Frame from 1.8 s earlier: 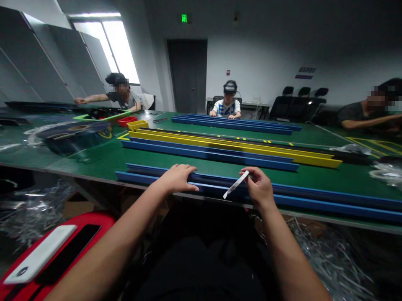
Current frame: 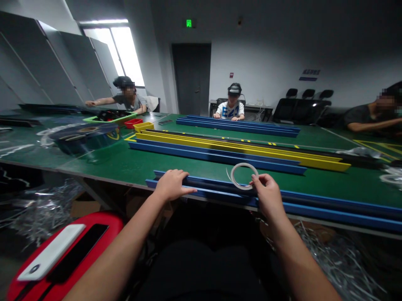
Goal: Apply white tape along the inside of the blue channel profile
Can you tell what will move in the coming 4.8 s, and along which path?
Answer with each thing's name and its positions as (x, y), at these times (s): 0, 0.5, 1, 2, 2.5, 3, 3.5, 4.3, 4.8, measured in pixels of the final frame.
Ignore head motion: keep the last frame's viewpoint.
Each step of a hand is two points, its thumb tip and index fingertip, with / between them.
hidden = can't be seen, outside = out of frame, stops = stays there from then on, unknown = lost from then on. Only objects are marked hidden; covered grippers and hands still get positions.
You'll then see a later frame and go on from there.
white tape roll: (244, 176) (274, 174) (224, 174) (206, 169) (211, 175) (212, 174) (212, 176) (233, 188) (235, 185)
long blue channel profile: (273, 201) (287, 201) (274, 198) stops
left hand: (197, 190)/(189, 176) (228, 194)/(216, 181) (206, 173)/(206, 174) (182, 173)/(177, 167) (182, 178)/(179, 172) (182, 179)/(180, 173) (181, 180)/(181, 173) (181, 179)/(184, 175) (184, 179)/(189, 178)
right hand: (252, 174)/(253, 178) (283, 171)/(284, 174) (234, 175)/(233, 174) (216, 174)/(214, 170) (219, 181)/(218, 181) (220, 180)/(220, 181) (220, 180)/(222, 183) (236, 189)/(235, 188) (235, 188)/(238, 188)

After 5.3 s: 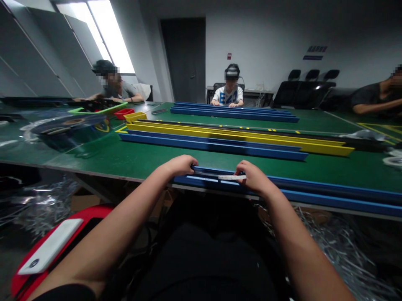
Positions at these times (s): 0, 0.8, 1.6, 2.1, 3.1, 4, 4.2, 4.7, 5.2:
white tape roll: (232, 177) (239, 179) (256, 177) (256, 177) (292, 178) (291, 183) (289, 182) (240, 179) (240, 178)
long blue channel profile: (283, 188) (283, 188) (283, 188) (283, 188) (283, 188) (283, 188) (289, 191) (265, 188) (264, 188)
left hand: (191, 172)/(195, 171) (200, 173)/(202, 171) (200, 173)/(202, 170) (211, 174)/(213, 172) (219, 176)/(218, 172) (219, 175)/(217, 173) (215, 175)/(213, 173) (177, 172)/(174, 172) (180, 172)/(180, 172)
right hand: (238, 179)/(236, 177) (240, 175)/(243, 177) (258, 178)/(260, 175) (258, 178)/(257, 176) (292, 170)/(290, 170) (293, 178)/(291, 177) (290, 177)/(288, 176) (244, 175)/(242, 175) (248, 180)/(241, 173)

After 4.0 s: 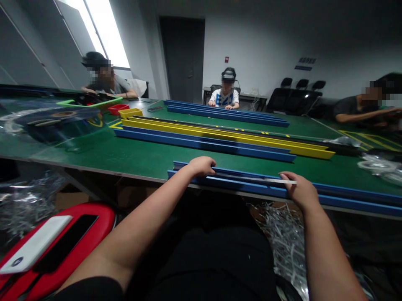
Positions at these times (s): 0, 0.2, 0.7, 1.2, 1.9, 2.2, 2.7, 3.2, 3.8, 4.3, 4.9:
white tape roll: (280, 181) (279, 180) (234, 177) (235, 176) (234, 176) (234, 176) (239, 173) (247, 178) (246, 179) (245, 179) (217, 176)
long blue channel profile: (278, 187) (278, 187) (258, 184) (256, 185) (256, 185) (256, 185) (256, 185) (256, 185) (256, 185) (259, 187) (243, 185)
left hand: (215, 173)/(213, 171) (212, 173)/(210, 171) (174, 169)/(171, 169) (178, 170)/(177, 169) (199, 173)/(201, 170) (209, 175)/(211, 170) (211, 176)/(211, 171) (211, 175)/(212, 170) (217, 176)/(219, 172) (217, 176)/(219, 172) (192, 173)/(191, 171)
right hand: (282, 177)/(280, 176) (279, 176)/(278, 175) (238, 173)/(236, 173) (242, 178)/(235, 172) (241, 177)/(235, 172) (241, 177)/(235, 172) (241, 174)/(240, 171) (252, 175)/(249, 173) (254, 178)/(246, 173) (252, 177)/(246, 173) (219, 169)/(219, 171)

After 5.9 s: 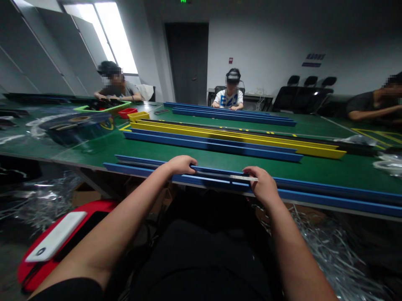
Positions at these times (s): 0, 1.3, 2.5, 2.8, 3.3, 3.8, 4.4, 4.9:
left hand: (196, 172)/(195, 169) (202, 170)/(202, 167) (222, 199)/(220, 197) (228, 208)/(224, 208) (235, 221)/(230, 215) (233, 220)/(235, 218) (239, 229)/(236, 222) (233, 221)/(236, 217)

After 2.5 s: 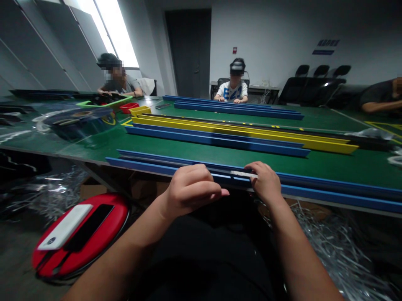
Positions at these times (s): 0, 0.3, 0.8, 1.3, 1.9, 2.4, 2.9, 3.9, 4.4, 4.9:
left hand: (223, 196)/(220, 194) (229, 205)/(224, 205) (236, 219)/(230, 213) (234, 218)/(235, 216) (240, 228)/(237, 221) (233, 219)/(237, 215) (237, 226)/(235, 218) (230, 212)/(218, 212) (217, 200)/(207, 202) (204, 193)/(206, 192)

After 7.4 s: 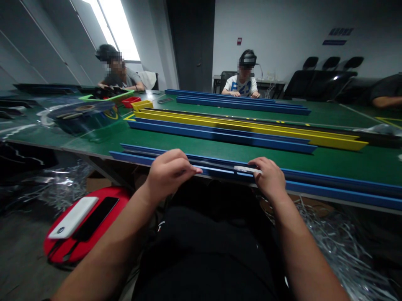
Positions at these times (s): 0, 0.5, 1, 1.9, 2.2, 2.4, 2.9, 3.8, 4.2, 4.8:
white tape roll: (248, 170) (248, 170) (247, 170) (247, 170) (248, 169) (259, 169) (272, 171) (266, 169) (266, 169) (273, 172)
left hand: (197, 172)/(195, 171) (186, 158)/(192, 155) (191, 159)/(198, 156) (207, 163)/(214, 159) (209, 164)/(216, 159) (209, 163)/(216, 159) (209, 163)/(216, 159) (216, 166)/(225, 161) (214, 165)/(223, 161) (205, 163)/(212, 158)
right hand: (257, 172)/(249, 165) (258, 173)/(249, 166) (258, 172)/(248, 165) (258, 172)/(248, 164) (258, 171)/(249, 164) (259, 165)/(256, 162) (270, 169)/(268, 166) (266, 169)/(265, 166) (267, 170)/(264, 166) (270, 170)/(266, 167)

